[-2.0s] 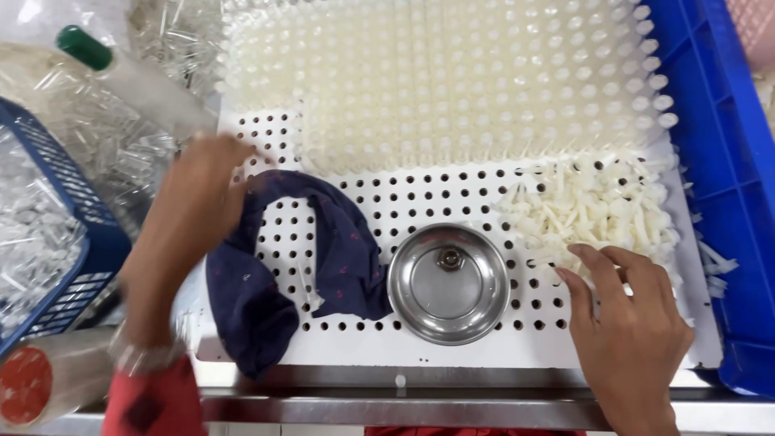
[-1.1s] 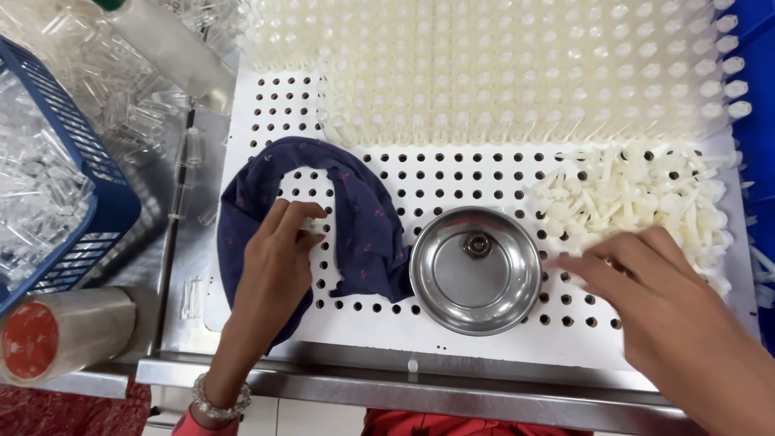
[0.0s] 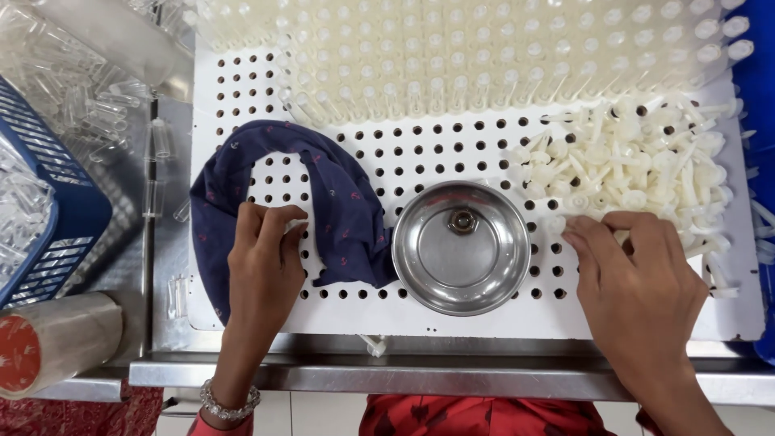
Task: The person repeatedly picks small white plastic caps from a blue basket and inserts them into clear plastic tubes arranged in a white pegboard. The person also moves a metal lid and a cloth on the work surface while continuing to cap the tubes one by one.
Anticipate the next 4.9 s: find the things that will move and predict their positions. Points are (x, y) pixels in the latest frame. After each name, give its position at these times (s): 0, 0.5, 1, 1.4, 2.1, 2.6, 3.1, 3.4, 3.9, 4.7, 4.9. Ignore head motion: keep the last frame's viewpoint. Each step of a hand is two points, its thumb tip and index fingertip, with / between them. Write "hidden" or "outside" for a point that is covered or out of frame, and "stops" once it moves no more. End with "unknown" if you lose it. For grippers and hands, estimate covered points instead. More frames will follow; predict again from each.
clear plastic tube: (293, 226) (299, 252) (378, 273) (444, 291) (486, 370) (476, 355) hidden hidden hidden hidden hidden
white plastic cap: (556, 225) (668, 301) (582, 304) (518, 306) (498, 366) (493, 366) hidden hidden hidden hidden hidden
left hand: (293, 227)/(298, 216) (303, 253)/(320, 234) (431, 276)/(472, 269) (443, 290)/(456, 284) (479, 363)/(458, 380) (456, 350)/(471, 356) (242, 10)/outside (257, 3)/outside (267, 29)/(283, 8) (468, 386)/(480, 367) (543, 355)/(613, 342)
right hand: (571, 239)/(581, 227) (643, 333)/(644, 312) (577, 322)/(577, 307) (533, 316)/(536, 294) (520, 371)/(505, 368) (509, 367)/(505, 367) (680, 264)/(645, 232) (650, 251)/(627, 232) (642, 265)/(658, 262) (586, 279)/(594, 267) (609, 275)/(615, 254)

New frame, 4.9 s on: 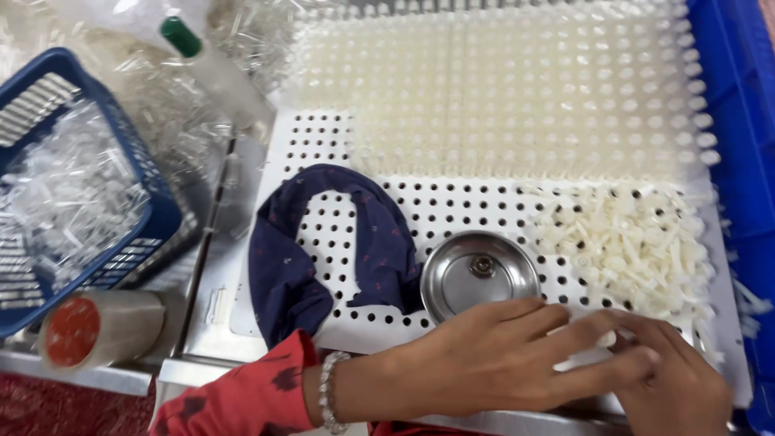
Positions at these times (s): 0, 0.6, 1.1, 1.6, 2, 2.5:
left hand: (553, 371)/(608, 356) (340, 214)/(345, 190) unknown

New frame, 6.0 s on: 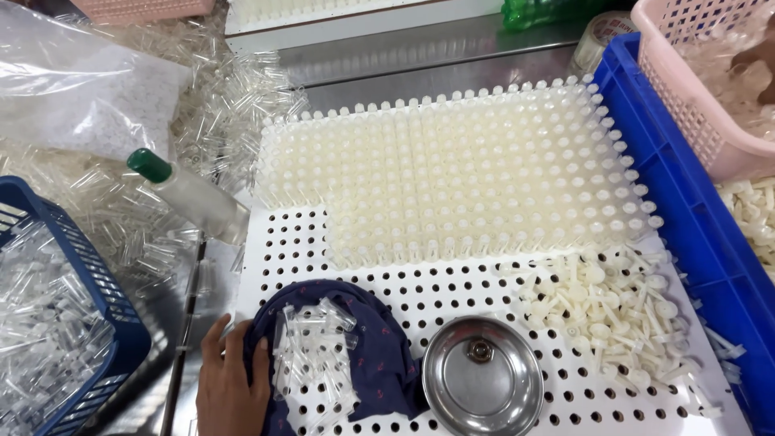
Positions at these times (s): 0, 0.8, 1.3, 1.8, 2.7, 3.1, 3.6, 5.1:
navy patterned cloth: (331, 361) (331, 361) (331, 361) (331, 361) (331, 361) (331, 361) (304, 365) (308, 369)
handful of clear tubes: hidden hidden (269, 337) (290, 337) (311, 353) stops
left hand: (262, 345)/(246, 325) (247, 340)/(230, 325) (243, 342)/(225, 325) (215, 340)/(201, 324) (212, 345)/(208, 332) (207, 365)/(203, 355) outside (448, 370)/(503, 342)

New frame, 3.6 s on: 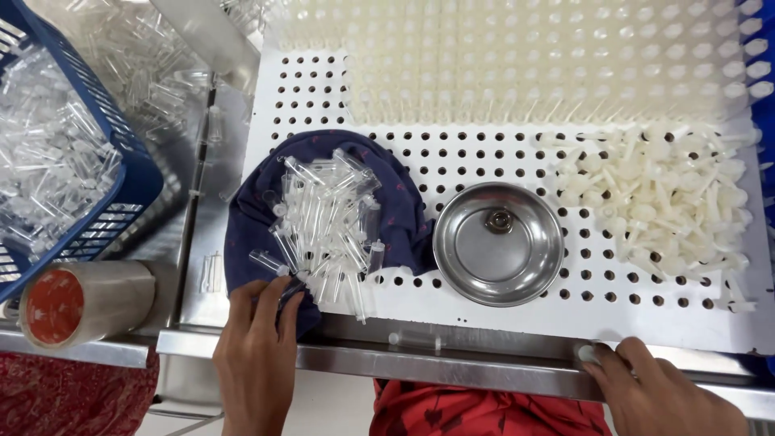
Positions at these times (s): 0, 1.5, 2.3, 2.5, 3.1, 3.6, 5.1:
white plastic cap: (589, 354) (619, 326) (562, 351) (559, 357) hidden hidden hidden
clear plastic tube: (291, 288) hidden (521, 343) (505, 347) hidden hidden hidden
left hand: (300, 297)/(283, 279) (467, 242)/(539, 218) (486, 329)/(507, 330) (470, 333)/(494, 340) outside (319, 77)/(332, 76) (494, 257)/(520, 242)
right hand: (607, 390)/(595, 354) (585, 337)/(577, 320) (540, 358)/(536, 358) (523, 369)/(529, 386) (649, 292)/(672, 280) (666, 289)/(673, 286) (578, 319)/(576, 297)

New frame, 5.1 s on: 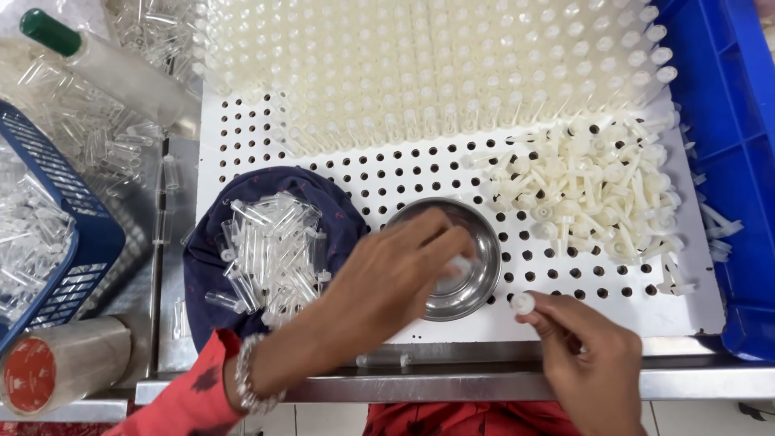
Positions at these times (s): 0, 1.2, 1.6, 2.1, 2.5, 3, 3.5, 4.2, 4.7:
white plastic cap: hidden hidden hidden hidden (596, 306) (541, 311) (507, 326) (465, 362) hidden
clear plastic tube: hidden hidden hidden (287, 198) (384, 186) (423, 247) (473, 323) (449, 344) hidden
left hand: (441, 269)/(460, 252) (199, 65)/(203, 61) (217, 82)/(224, 70) (311, 209)/(299, 196) (389, 195)/(396, 185) (430, 278)/(471, 262) (460, 328)/(470, 319) (395, 308)/(421, 300) (177, 80)/(183, 69)
right hand: (536, 313)/(531, 293) (647, 272)/(662, 252) (641, 269)/(650, 262) (616, 281)/(622, 265) (592, 310)/(602, 294) (549, 318)/(541, 308) (525, 332)/(520, 311) (528, 372)/(510, 367) (614, 289)/(610, 273)

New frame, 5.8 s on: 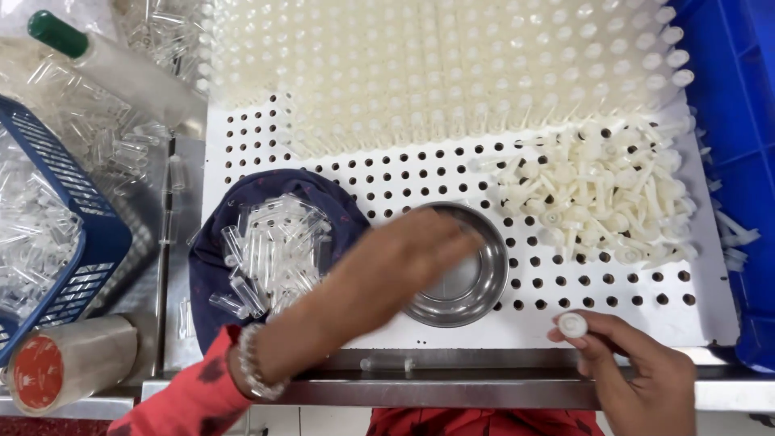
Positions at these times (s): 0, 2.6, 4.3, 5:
white plastic cap: (572, 325) (537, 310) outside hidden
clear plastic tube: hidden (529, 287) outside hidden
left hand: (434, 242)/(468, 225) outside outside (254, 106)/(255, 109)
right hand: (582, 335)/(575, 317) (548, 314)/(538, 315) outside/(324, 421) (545, 286)/(553, 257)

